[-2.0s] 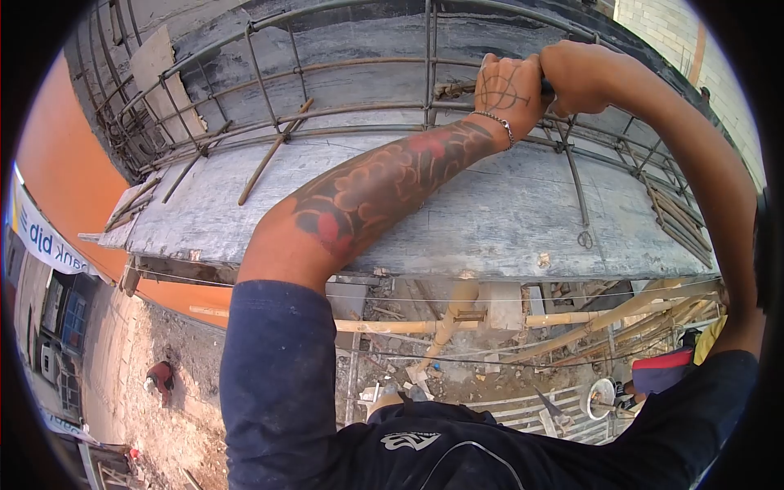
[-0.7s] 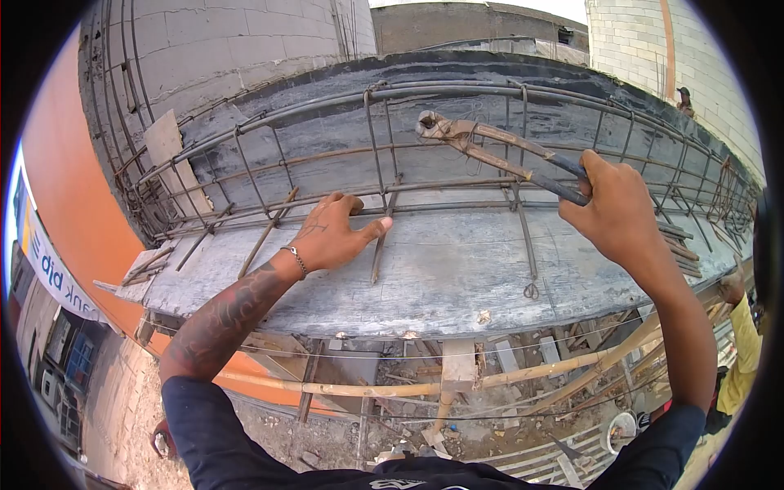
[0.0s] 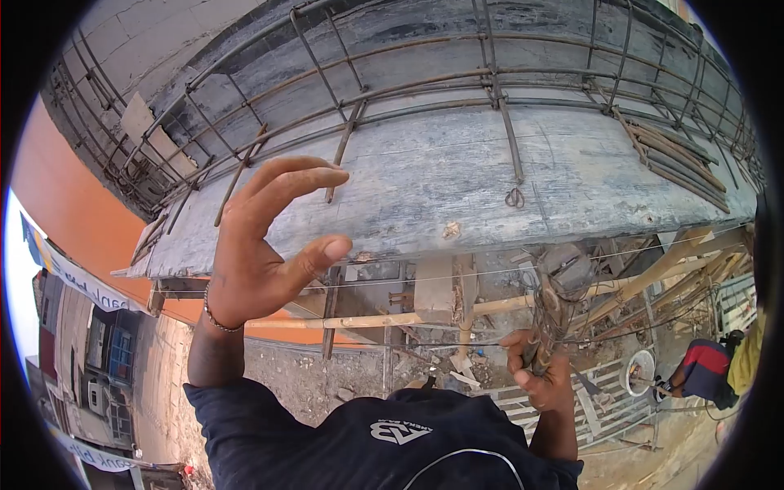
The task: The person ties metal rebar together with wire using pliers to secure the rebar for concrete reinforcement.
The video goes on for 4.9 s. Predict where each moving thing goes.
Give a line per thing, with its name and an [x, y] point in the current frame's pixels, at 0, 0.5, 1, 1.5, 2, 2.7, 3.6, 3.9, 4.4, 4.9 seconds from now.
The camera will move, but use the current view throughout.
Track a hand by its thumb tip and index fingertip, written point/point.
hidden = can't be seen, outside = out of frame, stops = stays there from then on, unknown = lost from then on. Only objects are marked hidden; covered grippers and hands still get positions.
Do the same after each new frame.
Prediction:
steel pincer pliers with dark grips: [550, 312] [363, 348] [319, 350] [309, 330] [287, 345] [324, 389] [391, 385] [393, 387] [392, 391] [399, 389]
tangled scrap of wire: [551, 294] [318, 337] [272, 335] [227, 338] hidden hidden hidden hidden hidden hidden
left hand: [359, 267]/[334, 178] [306, 373]/[303, 300] [254, 330]/[277, 307] [223, 346]/[233, 341] [197, 357]/[225, 317] [302, 365]/[312, 372] [336, 362]/[336, 358] [345, 368]/[343, 365] [350, 371]/[350, 367] [354, 375]/[358, 370]
right hand: [514, 373]/[505, 349] [365, 405]/[347, 388] [324, 382]/[322, 379] [309, 351]/[307, 352] [289, 366]/[292, 365] [329, 404]/[337, 401] [399, 403]/[393, 412] [391, 410]/[387, 410] [387, 413]/[380, 408] [392, 412]/[387, 403]

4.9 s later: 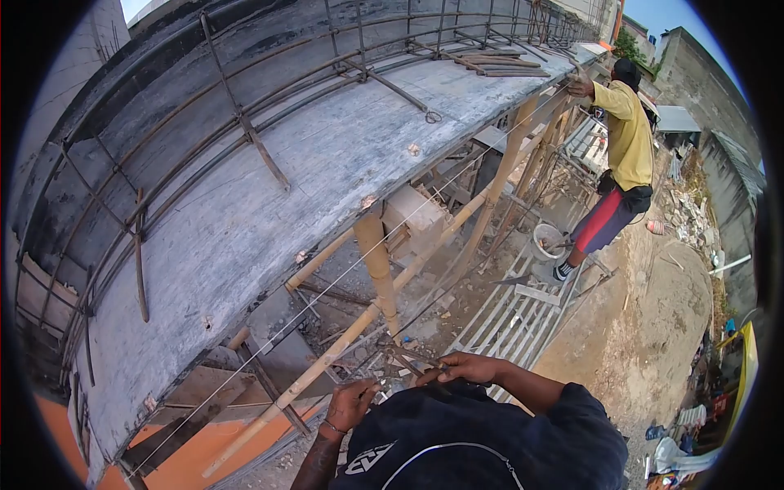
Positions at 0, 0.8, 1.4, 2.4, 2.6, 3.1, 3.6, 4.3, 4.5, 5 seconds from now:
steel pincer pliers with dark grips: [419, 364] [412, 368] [560, 181] hidden hidden hidden [386, 90] stops
length of thin tie wire: hidden hidden hidden [363, 350] [366, 349] [364, 339] [364, 330] [369, 328] [364, 301] [374, 306]
left hand: [375, 388]/[373, 383] [313, 337]/[309, 331] [367, 361]/[363, 357] [324, 352]/[369, 362] [332, 357]/[364, 366] [360, 384]/[372, 393] [365, 386]/[374, 390] [300, 464]/[269, 426] [160, 482]/[164, 451] [128, 215]/[97, 218]
right hand: [439, 380]/[423, 382] [420, 371]/[415, 375] [554, 210]/[561, 209] [348, 341]/[352, 315] [352, 328]/[364, 336] [370, 284]/[351, 292] [363, 289]/[355, 287] [381, 291]/[369, 286] [372, 290]/[361, 289] [383, 314]/[373, 313]

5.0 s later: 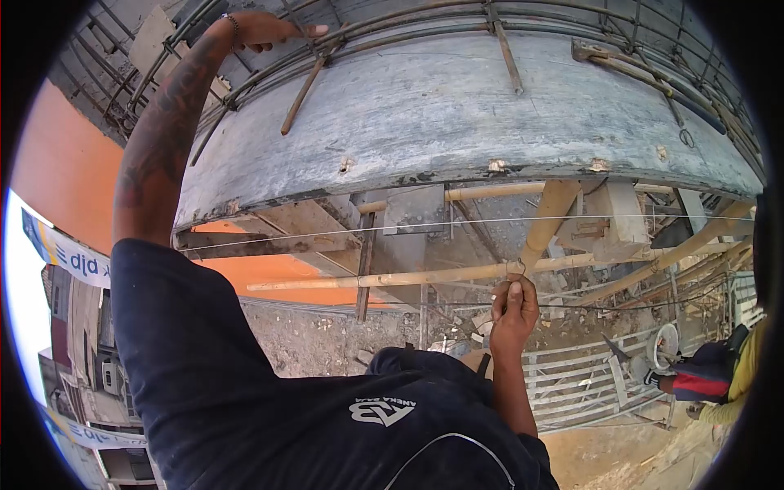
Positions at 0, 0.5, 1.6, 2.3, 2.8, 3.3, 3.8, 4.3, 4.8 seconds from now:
length of thin tie wire: [514, 272] [498, 263] [555, 324] [519, 374] [529, 384] [538, 392] [529, 407] hidden hidden
left hand: [321, 39]/[285, 33] [337, 41]/[327, 40] [238, 144]/[230, 143] [206, 133]/[202, 132] [202, 119]/[197, 117] [234, 148]/[229, 145] [282, 136]/[276, 132] [328, 41]/[317, 47] [329, 38]/[298, 50]
right hand: [516, 285]/[507, 277] [496, 275]/[492, 269] [551, 333]/[547, 329] [516, 384]/[513, 380] [513, 420]/[509, 420] [537, 400]/[537, 402] [522, 417]/[523, 415] [551, 413]/[559, 415] [559, 395]/[558, 398]

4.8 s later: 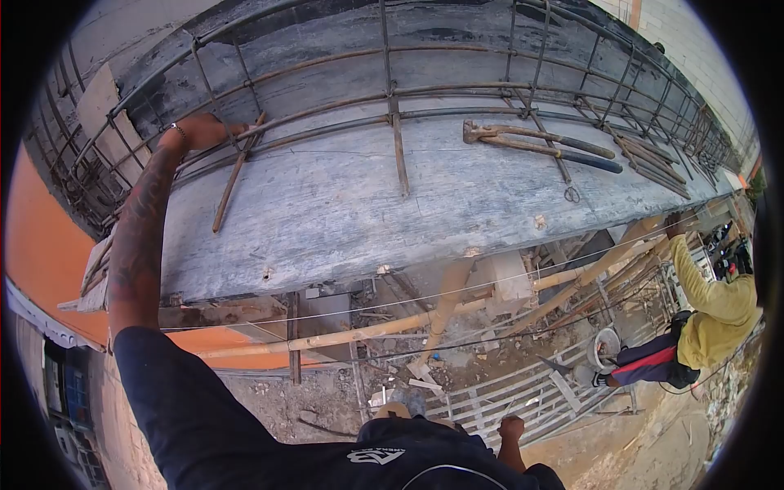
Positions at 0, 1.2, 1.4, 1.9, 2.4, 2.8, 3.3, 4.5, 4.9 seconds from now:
length of thin tie wire: hidden hidden hidden [264, 103] [271, 115] [271, 118] [294, 106] [259, 104] [254, 103]
left hand: [251, 128]/[224, 135] [248, 130]/[218, 136] [248, 131]/[219, 137] [253, 131]/[229, 136] [258, 134]/[247, 134] [254, 131]/[249, 136] [253, 134]/[249, 132] [241, 108]/[243, 112] [240, 111]/[239, 117]
right hand: [504, 419]/[503, 422] [682, 362]/[688, 358] [708, 279]/[711, 260] [294, 81]/[297, 84] [295, 95]/[296, 96] [294, 99]/[297, 99] [314, 85]/[316, 86] [281, 93]/[281, 93] [282, 95]/[276, 97]

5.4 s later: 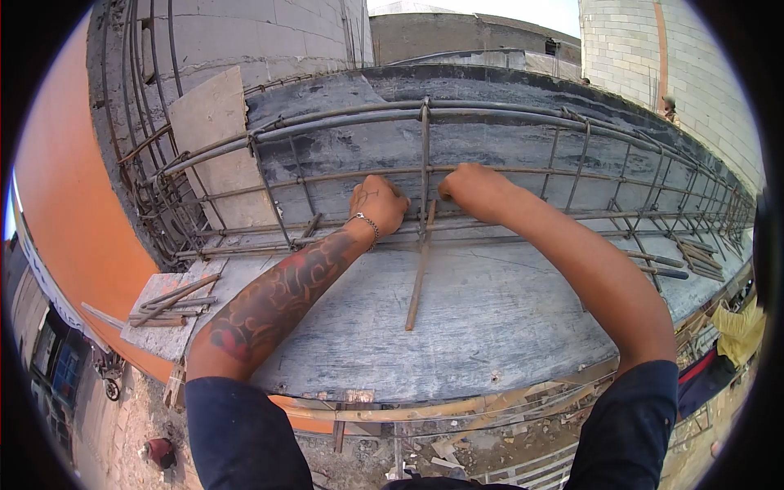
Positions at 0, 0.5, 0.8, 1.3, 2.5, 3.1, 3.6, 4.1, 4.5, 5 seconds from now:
length of thin tie wire: [426, 198] [422, 200] [424, 195] [422, 200] [427, 203] [434, 203] [434, 202] [439, 210] [436, 209] [431, 205]
left hand: [403, 200]/[398, 200] [412, 196]/[401, 201] [414, 193]/[409, 206] [413, 192]/[427, 206] [434, 218]/[417, 213] stops
right hand: [461, 196]/[450, 198] [439, 205]/[439, 204] [437, 201]/[431, 193] [439, 211]/[439, 198] [452, 201]/[442, 197] [456, 195]/[455, 198] [457, 197]/[454, 198] [442, 208]/[446, 215] [441, 209]/[441, 215] [451, 206]/[448, 204]

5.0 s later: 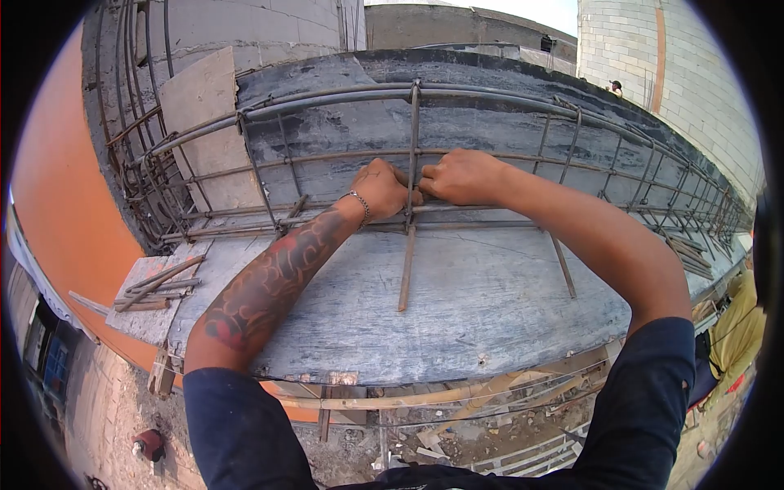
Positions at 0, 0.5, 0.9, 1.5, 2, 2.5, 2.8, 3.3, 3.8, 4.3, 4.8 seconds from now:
steel pincer pliers with dark grips: [654, 267] [654, 267] [654, 267] [654, 267] [654, 267] [654, 267] hidden hidden hidden [633, 252] [636, 249]
length of thin tie wire: [419, 187] [422, 191] [431, 192] [451, 200] [455, 199] [451, 197] [448, 189] [455, 189] [468, 194] [455, 189] [446, 192]
right hand: [438, 189]/[436, 187] [430, 190]/[437, 194] [460, 218]/[449, 183] [480, 310]/[477, 280] [489, 319]/[501, 315] [488, 316]/[504, 318] [503, 189]/[500, 180] [509, 180]/[506, 176] [560, 177]/[565, 176] [642, 266]/[644, 245] [659, 273]/[669, 267]

